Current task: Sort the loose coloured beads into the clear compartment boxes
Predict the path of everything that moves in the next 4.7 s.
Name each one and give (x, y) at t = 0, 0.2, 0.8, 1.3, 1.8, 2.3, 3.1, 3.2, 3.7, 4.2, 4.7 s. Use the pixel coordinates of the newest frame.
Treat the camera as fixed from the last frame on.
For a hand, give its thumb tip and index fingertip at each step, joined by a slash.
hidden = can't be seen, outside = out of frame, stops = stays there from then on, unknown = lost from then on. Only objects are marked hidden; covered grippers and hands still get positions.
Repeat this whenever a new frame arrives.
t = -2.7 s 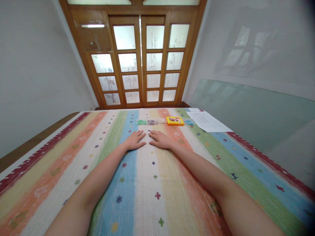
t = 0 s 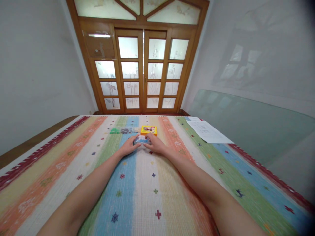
clear pinkish plastic box (blue beads): (142, 140) (142, 142) (141, 143) (143, 140) (142, 139) (144, 138) (143, 138) (142, 138) (142, 140) (164, 132) (169, 132)
left hand: (140, 144)/(140, 135) (142, 145)/(141, 137) (143, 148)/(141, 133) (139, 140)/(137, 131) (138, 141)/(139, 132) (138, 139)/(140, 132) (141, 136)/(142, 133) (142, 137)/(140, 132) (140, 136)/(140, 135) (145, 147)/(144, 139) (149, 150)/(153, 148)
right hand: (145, 144)/(145, 139) (145, 146)/(144, 140) (146, 142)/(146, 141) (150, 138)/(146, 134) (149, 139)/(146, 135) (148, 141)/(145, 133) (145, 143)/(142, 133) (144, 144)/(141, 134) (145, 143)/(140, 138) (164, 133)/(163, 129) (148, 136)/(149, 128)

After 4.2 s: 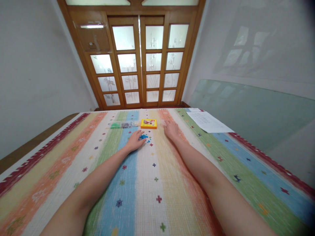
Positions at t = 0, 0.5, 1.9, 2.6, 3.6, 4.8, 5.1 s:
yellow box with picture lid: (149, 123) (147, 123) (146, 123) (147, 122) (147, 121) (138, 124) (145, 123)
left hand: (146, 139)/(145, 132) (150, 142)/(154, 140) (142, 135)/(141, 129) (137, 133)/(139, 131) (136, 131)/(139, 131) (137, 129)/(134, 122) (143, 135)/(145, 128)
right hand: (164, 126)/(164, 122) (149, 129)/(149, 122) (156, 120)/(154, 122) (157, 118)/(156, 118) (158, 117)/(153, 120) (143, 133)/(142, 125) (147, 125)/(148, 123)

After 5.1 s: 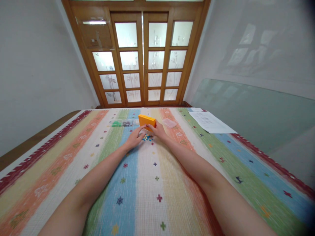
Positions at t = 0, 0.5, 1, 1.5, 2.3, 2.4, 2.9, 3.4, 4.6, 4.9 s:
yellow box with picture lid: (147, 122) (152, 123) (155, 122) stops
small clear plastic box (yellow beads): (136, 123) (136, 123) (136, 123) (138, 122) (140, 130) (140, 129) (144, 130) (144, 130) (141, 126) (141, 127)
left hand: (144, 134)/(147, 127) (150, 145)/(152, 136) (146, 139)/(144, 131) (145, 138)/(149, 137) (142, 131)/(140, 124) (143, 131)/(140, 125) (142, 134)/(141, 125) (143, 134)/(142, 125) (142, 131)/(139, 121) (139, 129)/(140, 122)
right hand: (149, 124)/(149, 122) (157, 127)/(156, 123) (158, 127)/(155, 122) (142, 123)/(141, 119) (143, 132)/(143, 129) (144, 133)/(142, 129) (151, 127)/(148, 124) (150, 128)/(148, 126) (146, 130)/(143, 123) (144, 132)/(142, 123)

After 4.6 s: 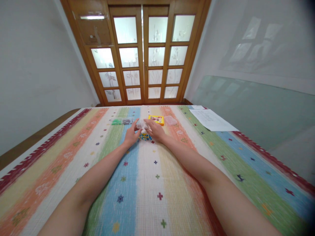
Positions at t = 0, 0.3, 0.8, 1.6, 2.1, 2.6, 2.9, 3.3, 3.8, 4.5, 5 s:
clear plastic box (dark brown beads): (127, 121) (127, 121) (126, 121) (125, 123) (137, 127) (142, 128) (144, 129) (144, 126) (144, 125) (144, 127) (132, 121)
left hand: (142, 130)/(139, 119) (139, 127)/(140, 120) (129, 127)/(131, 123) (124, 127)/(124, 124) (140, 129)/(137, 120) (145, 131)/(140, 121) (145, 132)/(141, 121) (141, 130)/(140, 121) (141, 129)/(141, 123) (141, 126)/(143, 121) (130, 122)/(126, 117)
right hand: (146, 128)/(143, 121) (144, 130)/(142, 121) (143, 126)/(141, 122) (127, 125)/(127, 119) (142, 130)/(139, 124) (147, 131)/(144, 128) (151, 128)/(148, 126) (156, 125)/(153, 121) (156, 128)/(152, 124) (146, 137)/(145, 122) (148, 131)/(148, 121)

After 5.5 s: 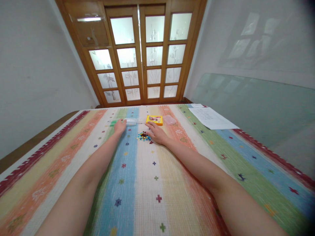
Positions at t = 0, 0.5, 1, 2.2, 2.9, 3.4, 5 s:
clear plastic box (green beads): (114, 123) (116, 123) (114, 123) (146, 130) (142, 124) (142, 123) (117, 121)
left hand: (126, 120)/(124, 120) (118, 126)/(116, 120) (116, 123)/(112, 119) (147, 134)/(144, 120) (138, 130)/(139, 121) (137, 128)/(137, 120) (118, 122)/(111, 119)
right hand: (146, 133)/(145, 124) (151, 128)/(150, 129) (152, 127)/(151, 128) (155, 125)/(153, 123) (157, 126)/(153, 122) (156, 124)/(152, 121) (165, 121)/(166, 117)

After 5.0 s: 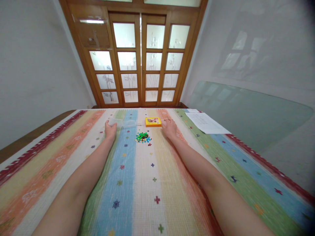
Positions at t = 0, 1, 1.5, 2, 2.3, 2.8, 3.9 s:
clear pinkish plastic box (blue beads): (166, 123) (165, 122) (163, 122) (155, 123) (147, 123) (143, 122) (146, 123)
yellow box with picture lid: (154, 122) (154, 122) (152, 121) (143, 123) (136, 122) (132, 122) (132, 122)
small clear plastic box (yellow beads): (141, 123) (141, 123) (140, 122) (131, 123) (123, 123) (119, 123) (119, 123)
clear plastic box (dark brown beads): (130, 123) (130, 123) (131, 121) (122, 122) (114, 123) (110, 123) (110, 123)
clear plastic box (green beads): (116, 123) (120, 123) (122, 122) (111, 123) (104, 123) (98, 123) (98, 123)
pile of loose coloured beads: (143, 138) (143, 138) (143, 138) (143, 138) (143, 138) (143, 138) (150, 139)
left hand: (117, 123)/(109, 120) (128, 128)/(127, 123) (125, 125)/(127, 121) (115, 126)/(118, 123) (106, 126)/(109, 122) (103, 125)/(106, 120) (156, 144)/(156, 138)
right hand: (163, 124)/(164, 120) (168, 125)/(166, 123) (160, 126)/(160, 120) (152, 126)/(152, 121) (144, 127)/(145, 122) (142, 126)/(142, 120) (156, 127)/(154, 128)

